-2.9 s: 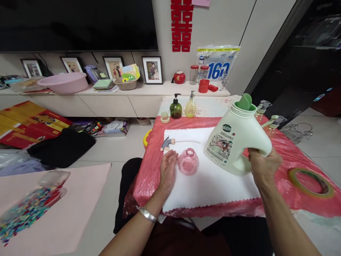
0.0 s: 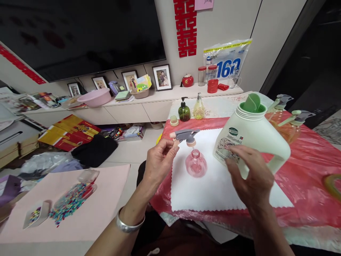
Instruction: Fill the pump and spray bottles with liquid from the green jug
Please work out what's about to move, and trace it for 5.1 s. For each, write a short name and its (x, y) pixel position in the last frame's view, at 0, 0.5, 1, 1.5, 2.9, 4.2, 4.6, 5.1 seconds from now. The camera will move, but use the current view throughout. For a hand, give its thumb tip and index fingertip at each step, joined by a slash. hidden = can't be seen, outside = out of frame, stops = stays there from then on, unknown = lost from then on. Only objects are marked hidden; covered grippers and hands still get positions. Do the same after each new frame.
grey spray head with pink nozzle: (184, 135) (190, 140) (194, 142) (193, 147) (194, 149) stops
left hand: (180, 147)/(178, 149) (182, 150)/(182, 152) (185, 149)/(186, 152) (182, 154)/(183, 158) (196, 157)/(196, 153) stops
right hand: (229, 160)/(229, 149) (204, 165)/(201, 151) (204, 165)/(200, 152) (197, 171)/(191, 160) (198, 170)/(193, 156) (201, 160)/(200, 159) (199, 157)/(199, 151) (201, 157)/(200, 154)

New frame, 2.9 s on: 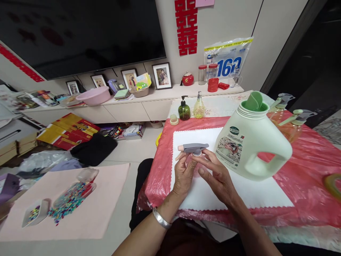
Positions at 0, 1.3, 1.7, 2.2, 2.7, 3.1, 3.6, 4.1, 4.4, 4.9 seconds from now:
right hand: (198, 169)/(192, 156) (201, 159)/(200, 159) (199, 157)/(199, 150) (201, 157)/(200, 153) (199, 158)/(199, 150) (201, 158)/(202, 150) (200, 159)/(199, 151) stops

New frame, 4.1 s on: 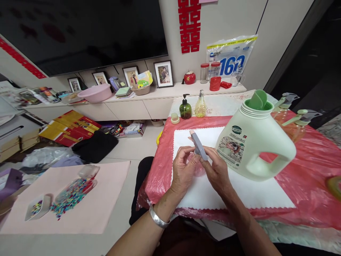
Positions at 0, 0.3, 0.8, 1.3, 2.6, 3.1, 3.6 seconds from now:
left hand: (199, 155)/(196, 149) (201, 156)/(196, 149) (202, 154)/(194, 150) (200, 154)/(196, 150) (206, 156)/(197, 151) (202, 157)/(197, 152) (201, 156)/(198, 151)
right hand: (200, 157)/(197, 148) (202, 158)/(200, 150) (199, 157)/(199, 149) (198, 158)/(194, 151) (202, 158)/(201, 153) (200, 157)/(196, 158) (199, 159)/(201, 153)

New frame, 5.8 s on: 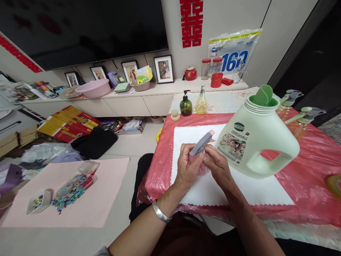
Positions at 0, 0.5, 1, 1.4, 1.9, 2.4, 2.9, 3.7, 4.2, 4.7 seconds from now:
round pink bottle: (201, 167) (201, 168) (202, 168) (201, 168) (201, 164) (198, 162) (199, 164) (196, 166) (191, 159) (210, 173)
grey spray head with pink nozzle: (202, 143) (202, 143) (203, 144) (203, 144) (204, 142) (200, 139) (214, 142) (200, 157) (202, 133) (238, 153)
right hand: (201, 155)/(199, 155) (202, 157)/(201, 150) (201, 156)/(199, 157) (201, 156)/(200, 150) (198, 157)/(197, 150) (193, 167)/(197, 146) (193, 173)/(198, 149) (188, 178)/(200, 148) (196, 168)/(206, 150) (204, 172)/(221, 156)

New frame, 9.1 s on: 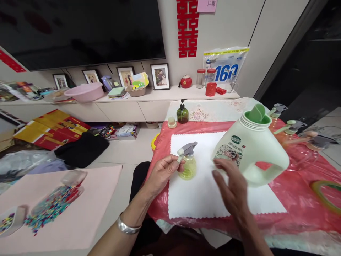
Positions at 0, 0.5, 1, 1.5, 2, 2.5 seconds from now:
grey spray head with pale green nozzle: (188, 149) (183, 159) (186, 160) (187, 162) (189, 161) (191, 159)
left hand: (178, 162)/(183, 163) (176, 168)/(174, 160) unknown
right hand: (217, 172)/(217, 163) (183, 161)/(185, 156) (187, 162)/(190, 155) (186, 164)/(185, 155) (182, 164)/(184, 152) (183, 163)/(185, 152)

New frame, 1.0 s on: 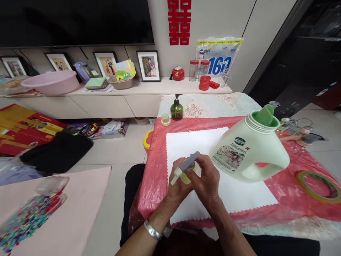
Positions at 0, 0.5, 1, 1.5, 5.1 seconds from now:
round yellow bottle: (186, 175) (186, 174) (186, 174) (187, 174) (194, 171)
grey spray head with pale green nozzle: (187, 164) (189, 167) (191, 167) (194, 164) (177, 148)
right hand: (188, 167)/(191, 160) (188, 169)/(186, 160) (185, 171)/(185, 156) (186, 170)/(186, 156) unknown

